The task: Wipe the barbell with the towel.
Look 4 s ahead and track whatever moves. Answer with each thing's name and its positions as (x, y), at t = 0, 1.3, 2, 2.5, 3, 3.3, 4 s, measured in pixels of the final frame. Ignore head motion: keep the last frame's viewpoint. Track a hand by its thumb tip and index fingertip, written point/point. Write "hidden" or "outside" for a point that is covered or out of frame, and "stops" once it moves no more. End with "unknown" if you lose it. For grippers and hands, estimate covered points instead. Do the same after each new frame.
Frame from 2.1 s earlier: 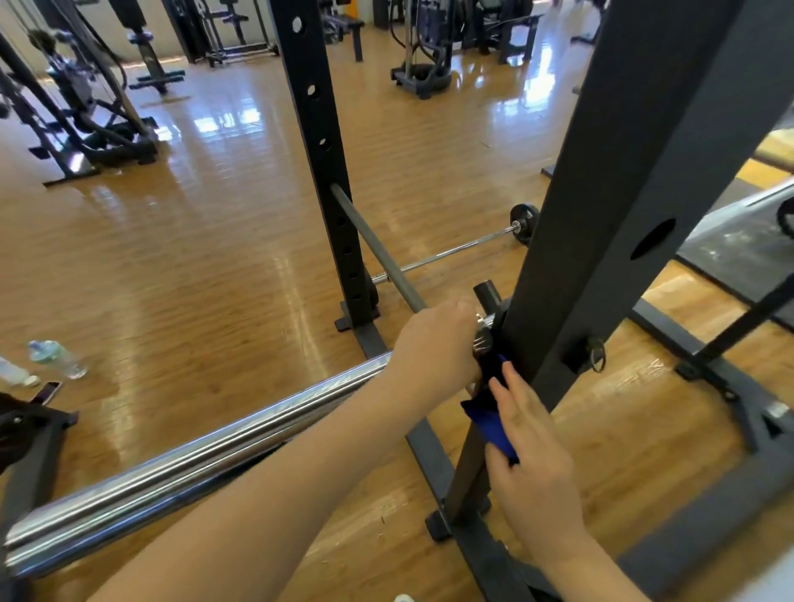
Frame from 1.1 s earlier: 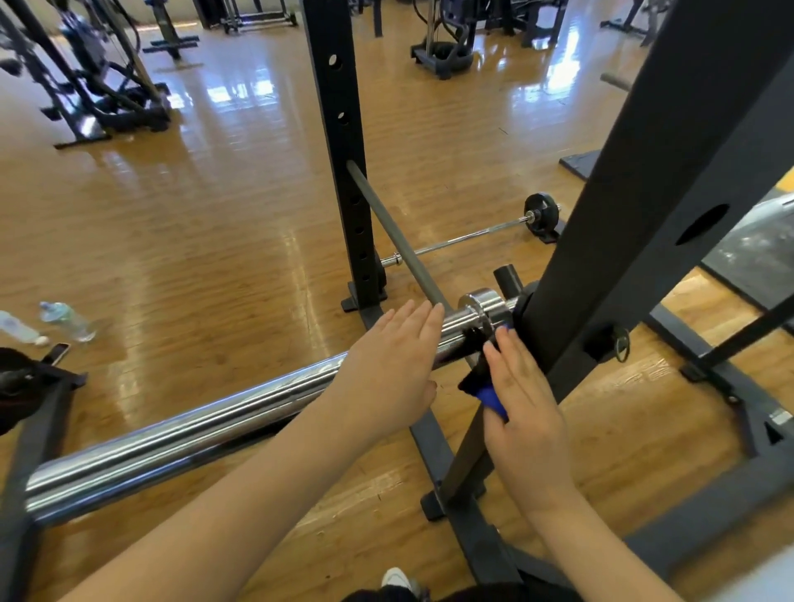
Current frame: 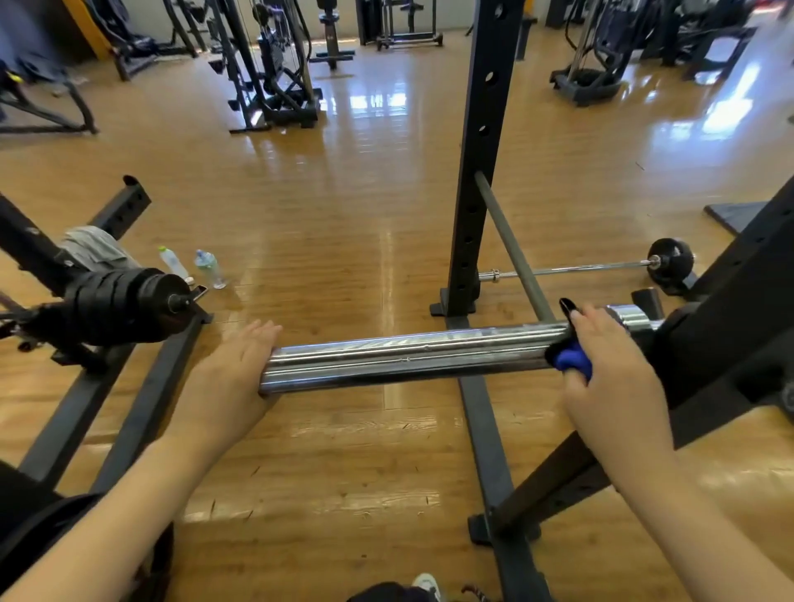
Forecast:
blue and black towel: (569, 351) (574, 370) (575, 346) (569, 348) (561, 355) (564, 345) (563, 368)
left hand: (262, 405)/(270, 337) (273, 385)/(291, 318) (272, 382)/(282, 303) (261, 380)/(263, 310) (268, 389)/(263, 293) (260, 373)/(260, 313) (278, 388)/(276, 291)
right hand: (574, 373)/(573, 315) (573, 385)/(580, 328) (582, 359)/(570, 318) (567, 362)/(562, 321) (569, 394)/(557, 347) (563, 367)/(561, 323) (563, 393)/(566, 338)

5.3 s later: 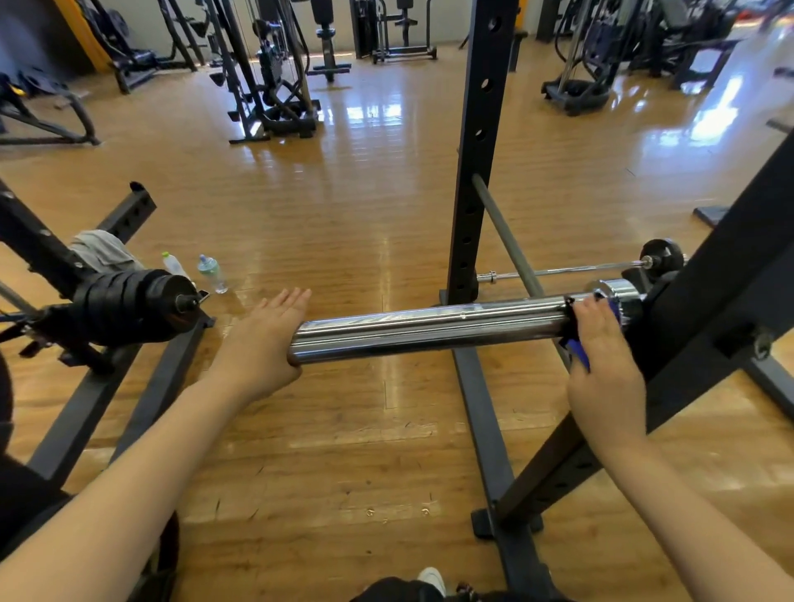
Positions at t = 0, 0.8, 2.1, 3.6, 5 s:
blue and black towel: (577, 338) (557, 336) (544, 345) (535, 341) (556, 341)
left hand: (299, 355)/(309, 279) (291, 360)/(295, 282) (293, 357)/(291, 298) (281, 365)/(303, 299) (289, 376)/(309, 306)
right hand: (578, 346)/(579, 302) (565, 352)/(561, 299) (548, 352)/(551, 303) (537, 342)/(542, 298) (564, 337)/(574, 302)

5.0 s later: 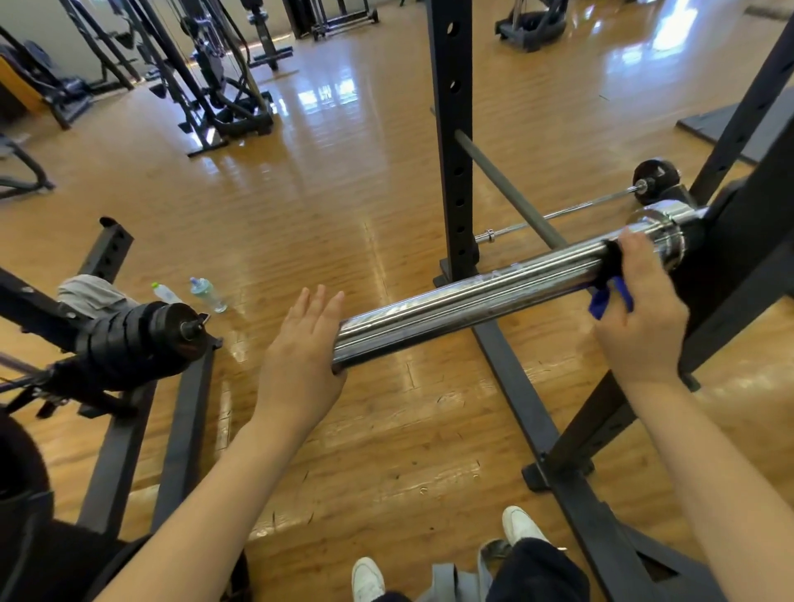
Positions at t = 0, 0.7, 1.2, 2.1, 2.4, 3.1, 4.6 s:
blue and black towel: (613, 283) (569, 318) (562, 303) (588, 290) (572, 296) (621, 258) (602, 272)
left hand: (331, 383)/(335, 304) (332, 376)/(332, 303) (327, 362)/(330, 273) (338, 358)/(338, 278) (338, 357)/(338, 278) (332, 375)/(337, 300) (342, 354)/(345, 292)
right hand: (622, 277)/(624, 236) (581, 312)/(577, 272) (569, 302)/(576, 259) (599, 290)/(587, 243) (583, 291)/(579, 247) (627, 256)/(639, 214) (608, 276)/(597, 229)

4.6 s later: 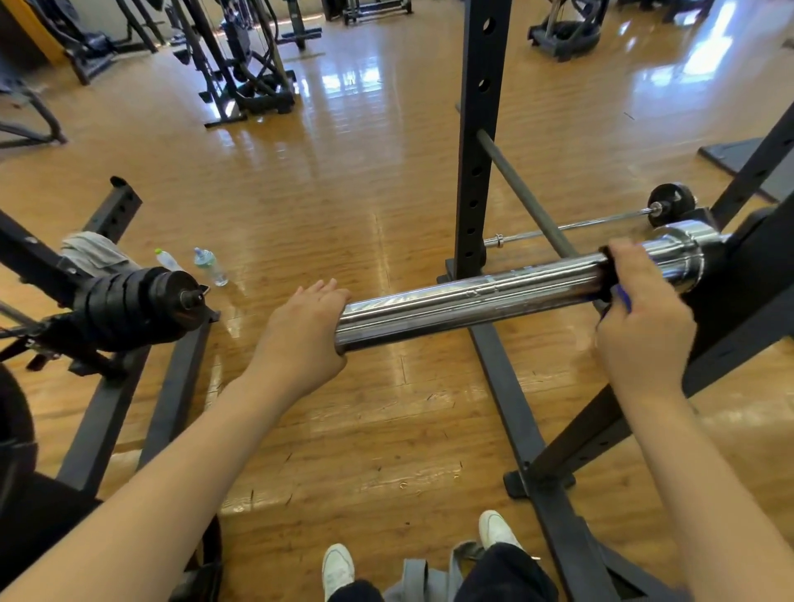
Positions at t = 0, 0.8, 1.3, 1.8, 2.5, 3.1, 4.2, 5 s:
blue and black towel: (617, 285) (607, 298) (620, 298) (622, 297) (575, 313) (617, 298) (539, 316) (633, 295)
left hand: (345, 337)/(355, 276) (341, 351)/(363, 299) (332, 366)/(346, 275) (329, 351)/(344, 271) (331, 358)/(338, 268) (347, 352)/(346, 255) (351, 341)/(363, 272) (328, 359)/(350, 280)
right hand: (622, 290)/(617, 241) (622, 294)/(624, 251) (635, 294)/(654, 253) (630, 289)/(656, 244) (588, 315)/(585, 271) (627, 292)/(662, 247) (551, 312)/(555, 271) (646, 298)/(679, 253)

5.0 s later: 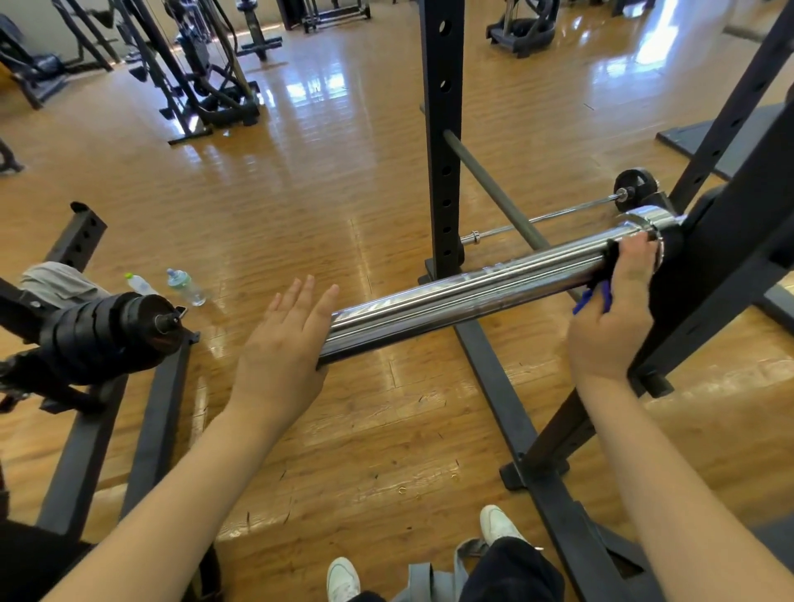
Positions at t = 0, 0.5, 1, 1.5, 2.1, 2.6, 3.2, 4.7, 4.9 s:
blue and black towel: (602, 283) (563, 297) (526, 306) (504, 302) (516, 289) (496, 292) (510, 296) (522, 306) (473, 323)
chrome barbell with thick sleeve: (490, 290) (489, 290) (488, 290) (483, 293) (487, 292) (468, 299) (483, 291) (493, 290) (493, 289)
left hand: (309, 374)/(323, 292) (317, 373)/(319, 279) (313, 357)/(316, 294) (311, 361)/(312, 295) (312, 356)/(316, 298) (308, 358)/(311, 301) (329, 355)/(339, 289) (313, 358)/(327, 288) (309, 342)/(322, 286)
right hand: (614, 285)/(640, 239) (572, 301)/(592, 251) (538, 310)/(550, 259) (509, 314)/(498, 267) (516, 291)/(508, 231) (499, 298)/(480, 259) (515, 292)/(512, 248) (532, 308)/(535, 264) (488, 320)/(478, 281)

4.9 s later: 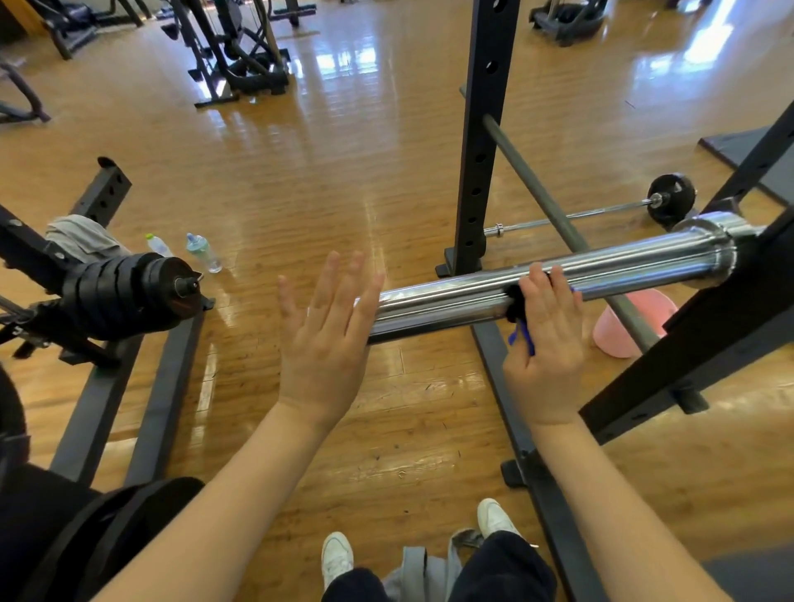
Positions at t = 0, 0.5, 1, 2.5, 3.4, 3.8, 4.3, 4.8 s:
blue and black towel: (520, 318) (517, 314) (584, 297) (572, 303) (506, 317) (503, 317) (530, 311) (515, 314)
left hand: (344, 320)/(367, 264) (352, 341)/(369, 273) (345, 351)/(360, 272) (353, 359)/(370, 273) (369, 330)/(378, 254) (371, 337)/(388, 266) (345, 305)/(364, 256) (361, 344)/(383, 255)
right hand: (535, 316)/(531, 274) (528, 316)/(525, 266) (589, 296)/(610, 252) (580, 304)/(588, 261) (529, 310)/(523, 274) (519, 319)/(520, 271) (540, 316)/(557, 268) (533, 319)/(545, 272)

